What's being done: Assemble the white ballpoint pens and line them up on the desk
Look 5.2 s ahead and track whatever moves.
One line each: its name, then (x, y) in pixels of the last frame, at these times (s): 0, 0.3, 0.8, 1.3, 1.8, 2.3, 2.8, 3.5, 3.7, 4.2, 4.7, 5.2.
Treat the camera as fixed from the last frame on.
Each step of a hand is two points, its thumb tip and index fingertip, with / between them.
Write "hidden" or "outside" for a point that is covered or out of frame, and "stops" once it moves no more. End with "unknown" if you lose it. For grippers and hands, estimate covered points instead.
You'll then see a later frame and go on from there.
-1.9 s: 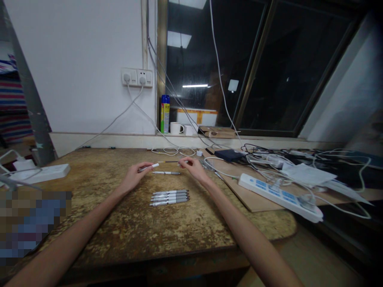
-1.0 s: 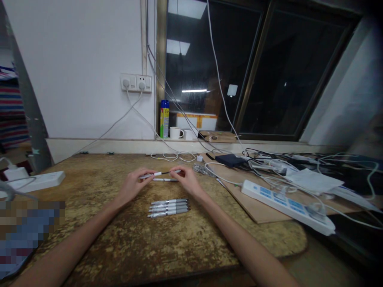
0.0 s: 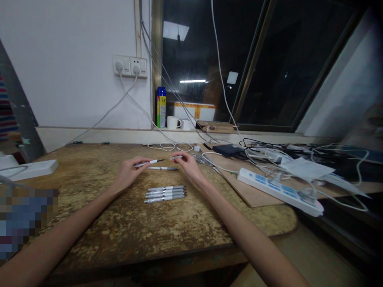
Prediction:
white ballpoint pen: (147, 163) (148, 162) (153, 165) (155, 167) (159, 169) (158, 169) (158, 169) (156, 167) (156, 168) (171, 159) (188, 160) (190, 158)
grey pen grip tip: (177, 158) (177, 157) (170, 162) (166, 166) (170, 169) (167, 168) (168, 168) (169, 172) (161, 180) (162, 167) (180, 169) (182, 167)
left hand: (151, 164)/(153, 161) (152, 164)/(153, 161) (155, 166)/(157, 164) (156, 168)/(159, 167) (157, 170)/(160, 168) (158, 170)/(160, 168) (158, 170)/(160, 169) (159, 168)/(157, 166) (157, 163)/(160, 163) (158, 165)/(163, 166) (153, 165)/(158, 167) (153, 164)/(157, 167)
right hand: (175, 157)/(173, 156) (175, 157)/(173, 156) (167, 163)/(165, 161) (167, 162)/(166, 164) (169, 163)/(166, 164) (169, 165)/(165, 165) (168, 165)/(165, 165) (166, 168)/(162, 170) (163, 166)/(159, 165) (178, 149)/(175, 151) (199, 145)/(197, 149) (202, 142)/(198, 146)

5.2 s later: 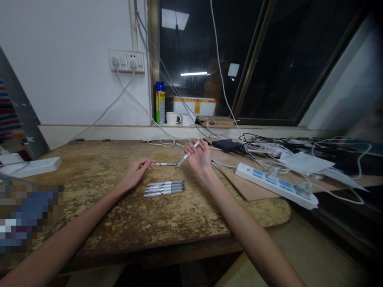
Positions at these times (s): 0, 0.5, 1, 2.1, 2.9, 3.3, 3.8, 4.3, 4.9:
white ballpoint pen: (188, 154) (187, 154) (187, 155) (160, 171) (165, 181) stops
grey pen grip tip: (180, 163) (180, 164) (179, 164) (170, 172) (176, 180) stops
left hand: (152, 161)/(156, 164) (152, 161)/(156, 164) (152, 161)/(157, 164) (156, 170)/(156, 171) (154, 173)/(156, 174) (162, 165)/(162, 164) (164, 163)/(164, 165) (162, 164)/(162, 167) (162, 163)/(161, 169)
right hand: (200, 139)/(195, 142) (199, 139)/(195, 141) (198, 139)/(195, 141) (167, 168)/(168, 172) (174, 168)/(178, 176) (186, 162)/(179, 154) (170, 167)/(169, 167) (175, 168)/(170, 169) (178, 167)/(170, 166)

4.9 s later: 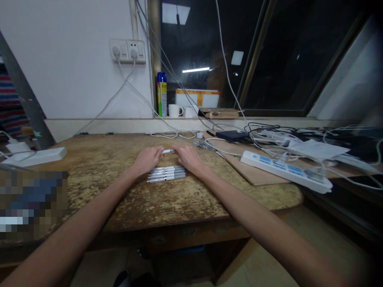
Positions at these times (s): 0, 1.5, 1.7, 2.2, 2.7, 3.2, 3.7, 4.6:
right hand: (180, 155)/(172, 154) (169, 152)/(167, 155) (169, 152)/(166, 153) (168, 153)/(166, 152) (169, 148)/(167, 153) stops

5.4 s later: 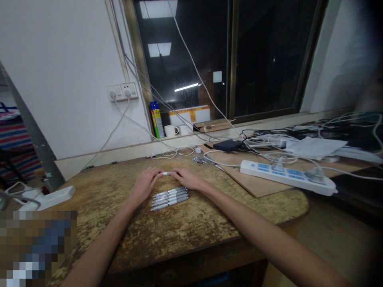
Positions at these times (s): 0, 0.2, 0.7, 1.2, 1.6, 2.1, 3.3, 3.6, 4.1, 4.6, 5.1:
white ballpoint pen: (165, 174) (164, 174) (163, 171) (165, 173) (165, 174) (165, 175) (157, 173) (158, 174) (155, 171) stops
thin black pen refill: hidden hidden hidden hidden hidden hidden (165, 171) (167, 171) (169, 167) (172, 163) (173, 163)
grey pen grip tip: (170, 173) (169, 173) (169, 170) (172, 173) (174, 173) (173, 174) (180, 168) (180, 169) (179, 168) (185, 163) (183, 168)
left hand: (163, 175)/(163, 178) (161, 175)/(163, 177) (160, 172)/(160, 178) (163, 174)/(162, 181) (164, 174)/(164, 181) (163, 174)/(163, 182) (160, 175)/(165, 172) (161, 176)/(167, 172) (157, 174)/(161, 168) (156, 174)/(159, 172) (156, 174)/(159, 171)
right hand: (171, 174)/(169, 178) (171, 174)/(171, 180) (170, 171)/(171, 176) (169, 174)/(169, 175) (169, 175)/(168, 173) (168, 173)/(168, 175) (178, 167)/(175, 170) (173, 169)/(174, 175) (177, 165)/(177, 169) (180, 161)/(179, 162) (181, 159)/(180, 166)

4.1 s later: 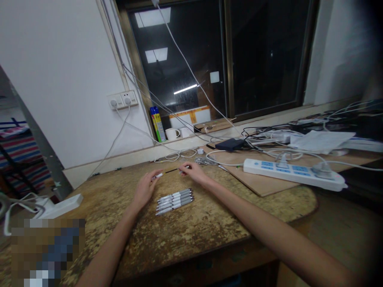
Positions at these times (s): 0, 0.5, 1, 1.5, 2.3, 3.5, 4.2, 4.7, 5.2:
grey pen grip tip: (182, 171) (188, 165) (186, 171) (187, 172) (188, 172) (182, 173) (184, 167) stops
right hand: (179, 168)/(180, 172) (182, 164)/(182, 165) (184, 162)/(183, 169) (185, 161)/(184, 171) (184, 161)/(185, 171) (181, 167)/(179, 172) stops

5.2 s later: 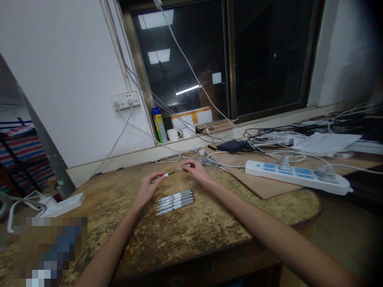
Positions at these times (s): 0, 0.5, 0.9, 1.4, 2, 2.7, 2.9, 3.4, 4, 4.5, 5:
white ballpoint pen: (161, 177) (160, 177) (162, 178) (166, 178) (169, 180) (168, 180) (168, 179) (169, 179) (168, 179) (163, 176) (180, 170)
grey pen grip tip: (186, 167) (186, 166) (183, 168) (178, 173) (179, 177) (177, 177) (177, 177) (177, 176) (176, 176) (167, 186) (175, 179)
right hand: (183, 166)/(181, 166) (184, 166)/(182, 165) (180, 169)/(179, 168) (176, 173)/(175, 173) (177, 171)/(177, 174) (178, 172)/(175, 176) (178, 173)/(175, 175) (178, 173)/(174, 174) (176, 174)/(173, 176) (172, 180)/(168, 177) (181, 158)/(180, 163)

